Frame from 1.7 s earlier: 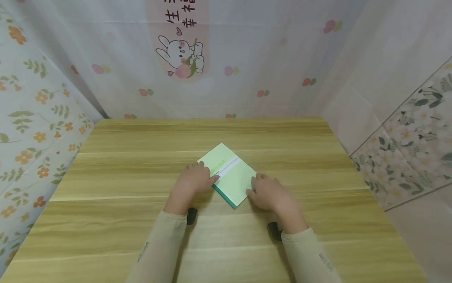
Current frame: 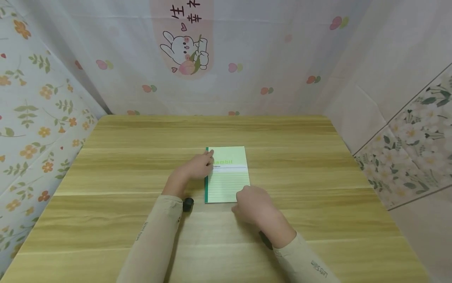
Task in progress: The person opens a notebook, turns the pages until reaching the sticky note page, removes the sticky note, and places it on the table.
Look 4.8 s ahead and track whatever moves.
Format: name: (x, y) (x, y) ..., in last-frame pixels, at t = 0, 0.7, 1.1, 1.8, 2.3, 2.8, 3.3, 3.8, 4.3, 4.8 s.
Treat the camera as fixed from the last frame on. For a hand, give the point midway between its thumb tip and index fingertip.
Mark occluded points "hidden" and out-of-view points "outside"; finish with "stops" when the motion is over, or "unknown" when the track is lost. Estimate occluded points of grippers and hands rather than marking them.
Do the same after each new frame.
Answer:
light green lined notebook: (227, 174) (229, 173) (228, 171) (229, 172) (229, 169) (228, 173) (211, 172) (207, 173) stops
left hand: (212, 167) (228, 172) (241, 200) (246, 189) (242, 183) (220, 176) (177, 179) (206, 183) (212, 182) (218, 185)
right hand: (243, 211) (247, 197) (266, 180) (260, 189) (259, 187) (256, 185) stops

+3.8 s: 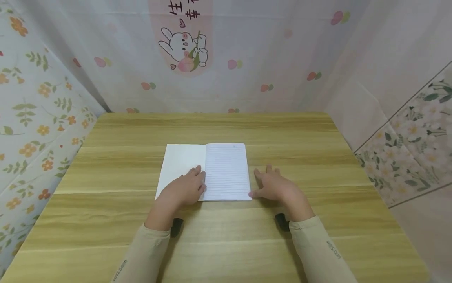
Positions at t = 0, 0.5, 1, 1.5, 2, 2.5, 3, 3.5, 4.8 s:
left hand: (205, 181) (211, 180) (217, 183) (221, 186) (211, 168) (198, 185) (207, 186) (213, 187) (219, 187)

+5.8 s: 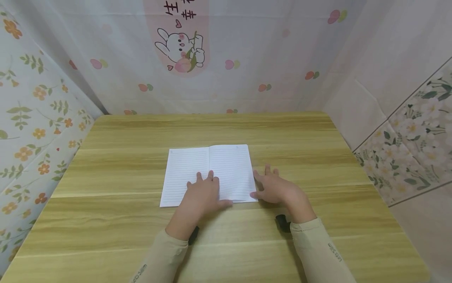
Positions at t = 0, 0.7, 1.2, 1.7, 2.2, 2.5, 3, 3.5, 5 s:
left hand: (226, 191) (220, 187) (210, 185) (204, 191) (207, 190) (206, 191) (206, 191) (207, 190) (224, 193)

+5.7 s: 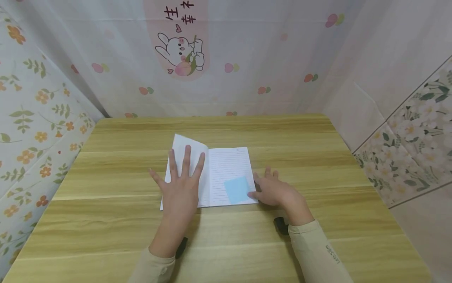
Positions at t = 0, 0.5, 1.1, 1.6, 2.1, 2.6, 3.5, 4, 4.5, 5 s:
light blue sticky note: (237, 189) (237, 189) (237, 189) (237, 189) (237, 189) (231, 189) (230, 187) (231, 187) (249, 175) (266, 164)
left hand: (198, 172) (202, 194) (203, 193) (203, 193) (203, 193) (204, 193) (204, 192) stops
right hand: (254, 184) (253, 184) (253, 184) (253, 184) (253, 184) (237, 192) (235, 196) (237, 192) unknown

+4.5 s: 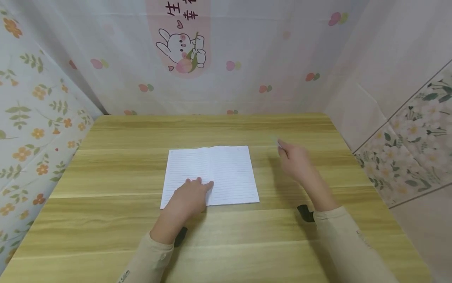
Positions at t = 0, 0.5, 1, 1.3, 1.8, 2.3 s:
light blue sticky note: (250, 175) (268, 164) (275, 165) (271, 167) (275, 165) (275, 165)

